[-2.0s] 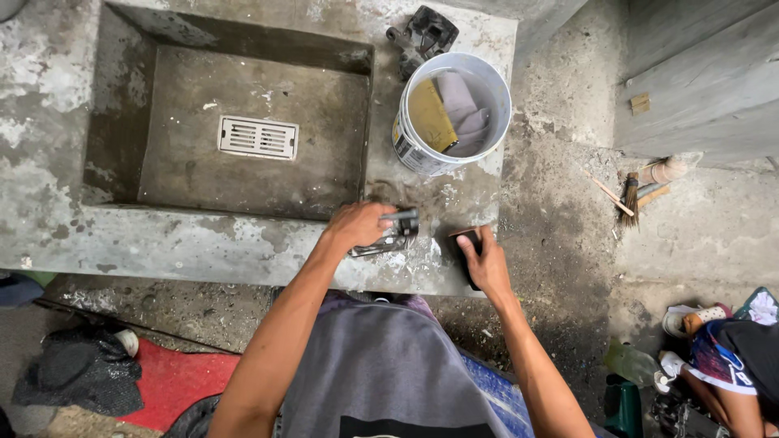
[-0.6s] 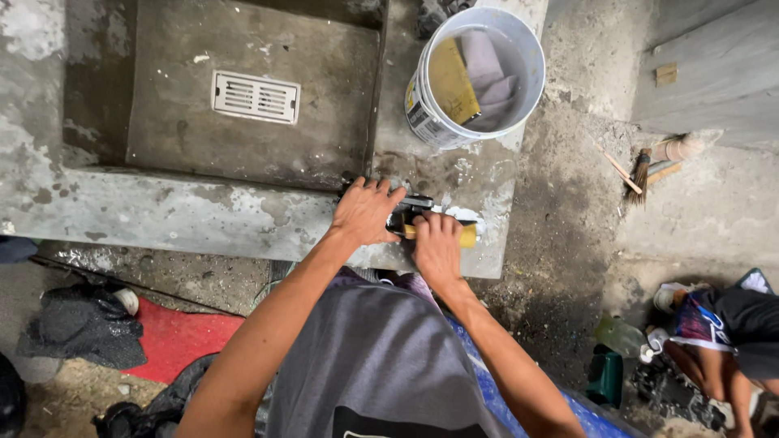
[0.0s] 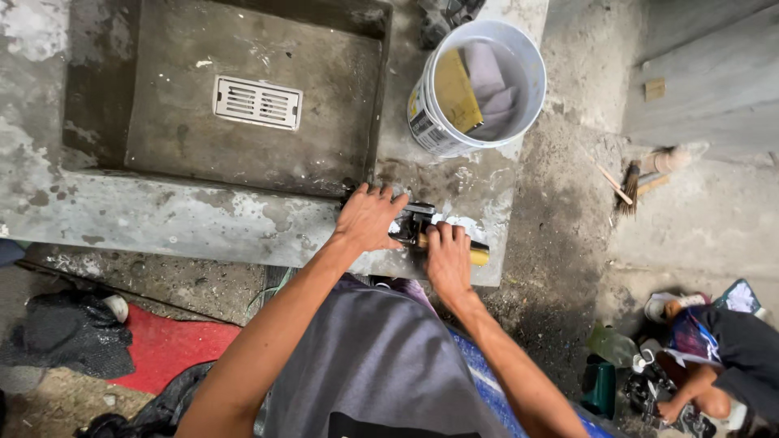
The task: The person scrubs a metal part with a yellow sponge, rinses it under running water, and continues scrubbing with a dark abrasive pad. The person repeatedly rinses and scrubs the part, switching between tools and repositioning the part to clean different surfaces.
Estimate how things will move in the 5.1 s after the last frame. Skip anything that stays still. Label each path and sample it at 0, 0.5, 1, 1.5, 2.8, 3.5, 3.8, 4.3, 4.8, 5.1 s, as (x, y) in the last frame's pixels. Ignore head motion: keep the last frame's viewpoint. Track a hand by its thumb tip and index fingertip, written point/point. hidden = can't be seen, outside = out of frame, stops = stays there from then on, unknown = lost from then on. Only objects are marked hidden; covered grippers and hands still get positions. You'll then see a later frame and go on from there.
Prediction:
yellow block wrapped in dark sandpaper: (454, 247) (461, 244) (453, 242) (456, 242) (451, 257) (443, 254) (434, 252) stops
left hand: (398, 249)/(399, 197) (398, 251)/(397, 199) (398, 249)/(395, 199) (412, 239)/(389, 197) (445, 239)/(443, 211) (434, 236)/(439, 211) (426, 227)/(433, 204) (424, 227)/(431, 204) (422, 225)/(428, 202) (429, 227)/(428, 206)
right hand: (434, 254)/(431, 228) (446, 254)/(441, 227) (434, 253)/(432, 230) (463, 215)/(460, 208) (458, 222)/(459, 212) (467, 210)/(447, 210) (453, 254)/(450, 205) (441, 258)/(447, 210) (436, 262)/(441, 212) (439, 231)/(444, 208)

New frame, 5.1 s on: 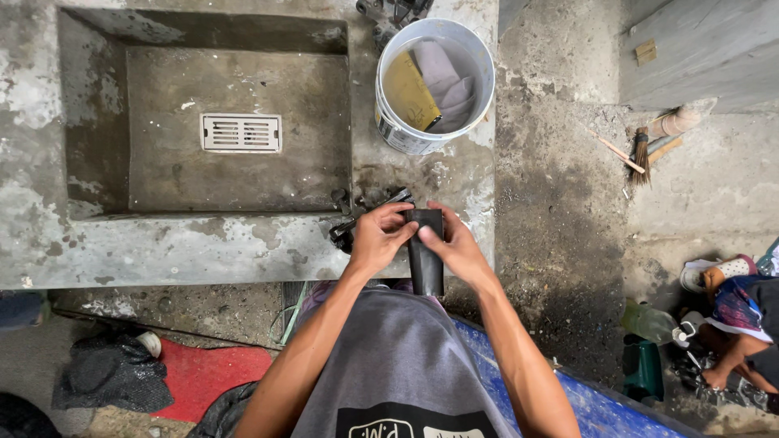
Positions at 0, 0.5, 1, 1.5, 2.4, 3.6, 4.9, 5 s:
dark metal caliper bracket: (370, 218) (382, 223) (406, 232) (409, 229) (416, 230) stops
yellow block wrapped in dark sandpaper: (425, 251) (449, 237) (428, 228) (424, 224) (462, 223) (425, 206) (452, 202) (456, 206)
left hand: (415, 226)/(412, 206) (387, 202)/(377, 215) (399, 214)/(402, 227) (403, 217)/(407, 227) (405, 215)/(410, 229) (401, 209)/(410, 220) (406, 208)/(414, 224) (407, 208)/(415, 224)
right hand: (425, 228)/(428, 206) (446, 216)/(460, 205) (426, 201)/(441, 204) (422, 190)/(437, 193) (463, 192)/(475, 197) (421, 183)/(437, 187) (455, 165)/(470, 175) (456, 171)/(470, 183)

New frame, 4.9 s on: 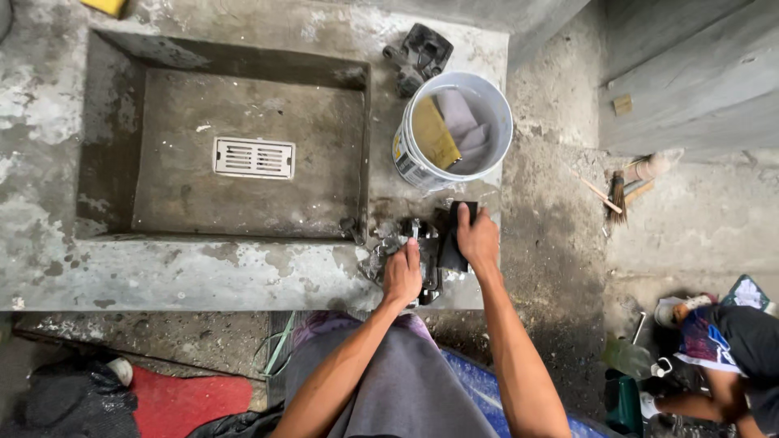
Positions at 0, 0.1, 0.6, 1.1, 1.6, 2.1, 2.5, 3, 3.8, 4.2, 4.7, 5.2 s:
yellow block wrapped in dark sandpaper: (456, 236) (460, 241) (439, 236) (439, 248) (464, 230) (436, 248) (440, 223) (469, 258) (447, 263) (442, 266) (441, 247) (440, 262)
right hand: (461, 202)/(474, 212) (462, 207)/(473, 219) (437, 215)/(453, 218) (437, 215)/(453, 218) (463, 197)/(476, 207) (436, 219)/(451, 223) (447, 191)/(461, 197) (470, 228)/(479, 234) (445, 226)/(455, 228) (440, 237)/(451, 239) (438, 226)/(446, 227) (438, 233)/(452, 230)

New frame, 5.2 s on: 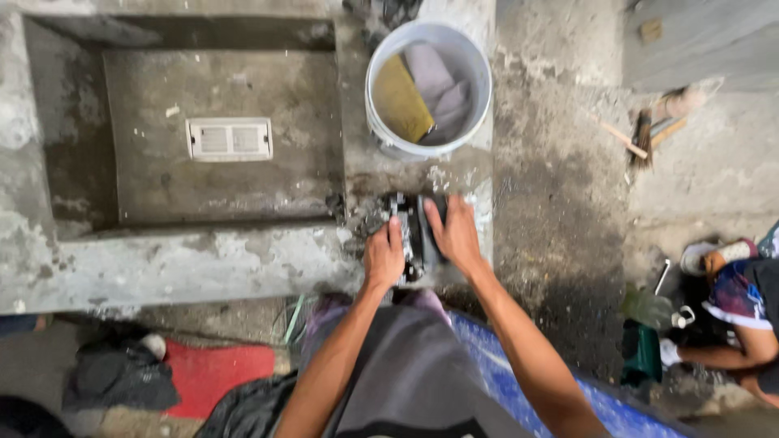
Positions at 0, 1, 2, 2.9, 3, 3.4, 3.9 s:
dark metal caliper bracket: (407, 237) (403, 236) (401, 234) (376, 239) (377, 235) (378, 238) (397, 239)
yellow block wrapped in dark sandpaper: (433, 231) (426, 225) (465, 234) (410, 224) (409, 218) (421, 214) (433, 231)
left hand: (396, 219)/(400, 232) (391, 218)/(395, 232) (390, 219)/(379, 216) (395, 237)/(352, 212) (395, 234)/(352, 210) (393, 232)/(347, 207) (395, 240)/(387, 212)
right hand: (429, 201)/(445, 195) (424, 194)/(437, 194) (466, 202)/(459, 199) (390, 182)/(406, 189) (395, 179)/(411, 187) (406, 183)/(425, 189) (420, 193)/(436, 196)

